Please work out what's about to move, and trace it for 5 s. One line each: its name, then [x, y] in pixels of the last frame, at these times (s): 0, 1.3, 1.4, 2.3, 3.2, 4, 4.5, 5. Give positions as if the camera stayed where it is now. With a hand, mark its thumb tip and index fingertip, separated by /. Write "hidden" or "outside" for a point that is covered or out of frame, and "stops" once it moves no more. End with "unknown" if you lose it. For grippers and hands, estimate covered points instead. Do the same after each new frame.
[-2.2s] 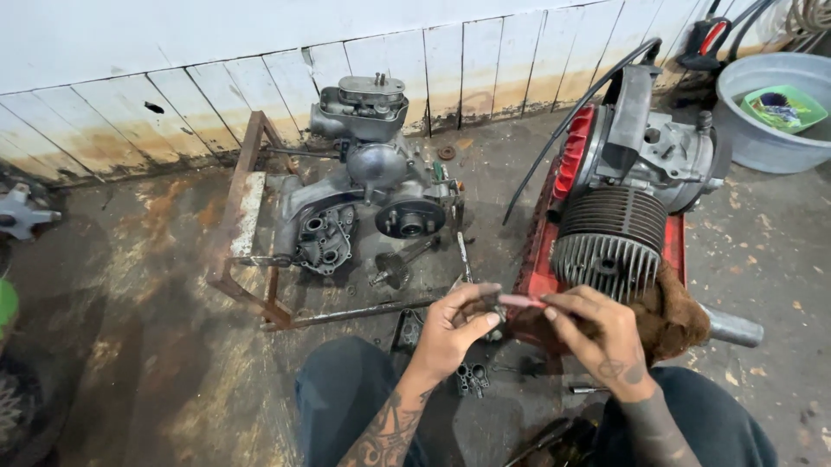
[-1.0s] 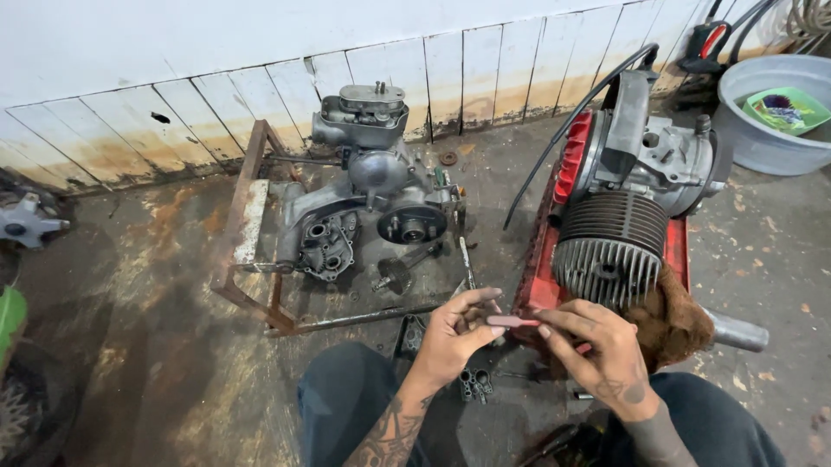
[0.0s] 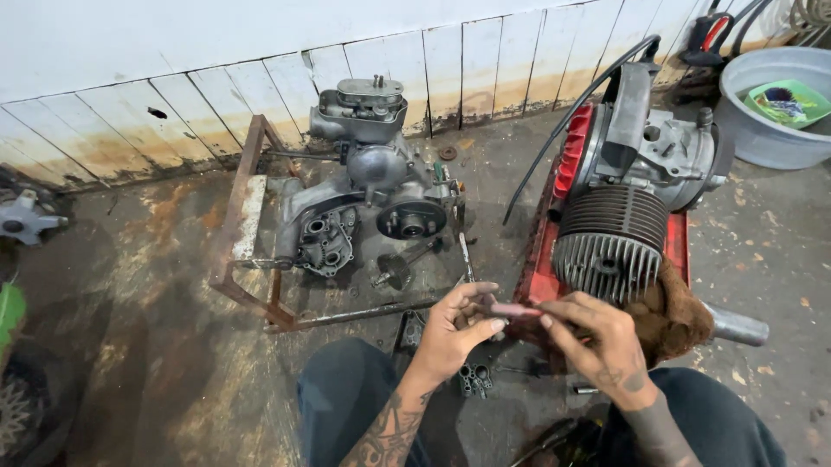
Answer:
pink-red toothbrush: [532, 313] [532, 317] [539, 303] [540, 309] [543, 298] [537, 312] [544, 302] [545, 304]
left hand: [494, 327]/[495, 288] [495, 329]/[495, 287] [494, 327]/[495, 287] [486, 321]/[484, 306] [478, 313]/[481, 301] stops

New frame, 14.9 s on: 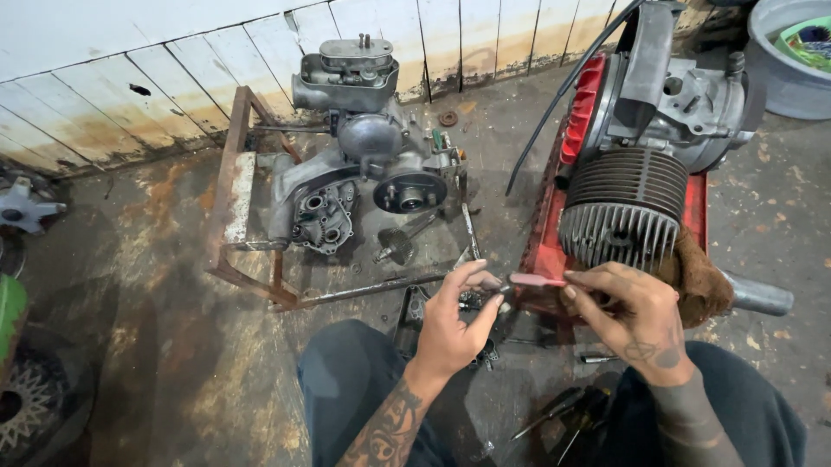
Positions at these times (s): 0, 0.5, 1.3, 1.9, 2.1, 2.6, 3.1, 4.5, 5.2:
pink-red toothbrush: [554, 283] [556, 284] [551, 286] [538, 288] [539, 287] [544, 273] [533, 287] [536, 275] [520, 298]
left hand: [497, 303]/[483, 264] [494, 300]/[480, 262] [492, 298]/[477, 260] [494, 294]/[475, 264] [491, 295]/[472, 264] [484, 293]/[468, 261] [485, 295]/[468, 260] [493, 292]/[478, 265] [476, 285]/[478, 261]
right hand: [572, 294]/[571, 279] [573, 295]/[573, 278] [570, 298]/[568, 283] [549, 294]/[544, 291] [553, 294]/[548, 291] [558, 295]/[549, 288] [551, 302]/[546, 291] [551, 291]/[551, 283] [518, 317]/[519, 320]

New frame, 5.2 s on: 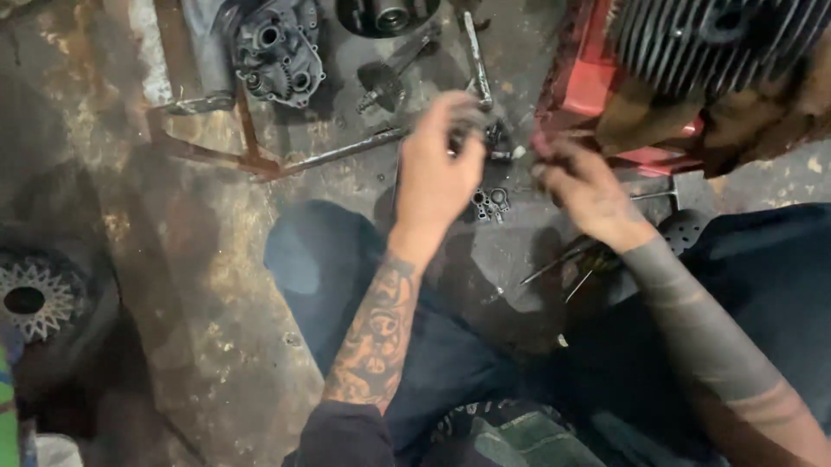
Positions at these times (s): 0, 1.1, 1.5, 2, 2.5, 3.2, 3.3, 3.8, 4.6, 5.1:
pink-red toothbrush: [543, 145] hidden hidden hidden hidden hidden hidden [584, 314] stops
small metal threaded fitting: hidden hidden hidden [506, 220] hidden hidden hidden [654, 94] outside [742, 119]
grey metal carburetor air box housing: [406, 175] [406, 175] [406, 175] [406, 175] [402, 185] [425, 97] [446, 109] [490, 192] [601, 206] [460, 286]
left hand: [480, 139]/[481, 101] [475, 201]/[472, 195] [507, 219]/[501, 201] [464, 182]/[438, 165] [418, 220]/[374, 194] [471, 140]/[384, 89] [482, 146]/[413, 97] [436, 121]/[510, 141] [582, 236]/[439, 172] [533, 248]/[406, 122]
right hand: [539, 174]/[540, 177] [531, 237]/[532, 216] [503, 230]/[509, 215] [502, 225]/[504, 217] [486, 234]/[486, 231] [529, 109]/[519, 109] [539, 98]/[536, 87] [581, 174]/[634, 126] [758, 100]/[810, 81] [776, 135]/[676, 140]

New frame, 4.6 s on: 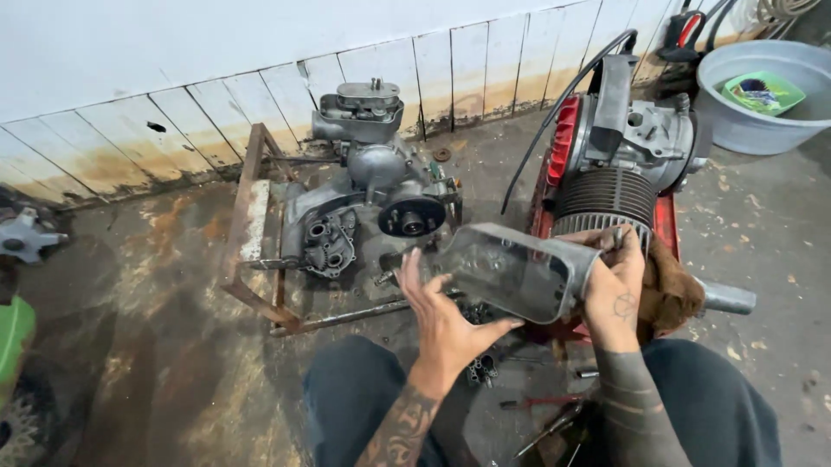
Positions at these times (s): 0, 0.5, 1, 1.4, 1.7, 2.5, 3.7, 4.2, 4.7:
small metal threaded fitting: [618, 237] [572, 258] [531, 303] [520, 303] [517, 301] [523, 298] stops
grey metal carburetor air box housing: [519, 272] [469, 280] [469, 273] [479, 276] stops
left hand: [525, 321]/[452, 275] [499, 320]/[442, 246] [500, 312]/[443, 242] [506, 312]/[453, 245] [504, 310]/[451, 244] [506, 310]/[456, 244] stops
right hand: [586, 259]/[599, 251] [581, 261]/[554, 268] [542, 319]/[525, 293] [540, 322]/[534, 304] [543, 320]/[532, 298] [544, 318]/[532, 299] [539, 313]/[534, 297] stops

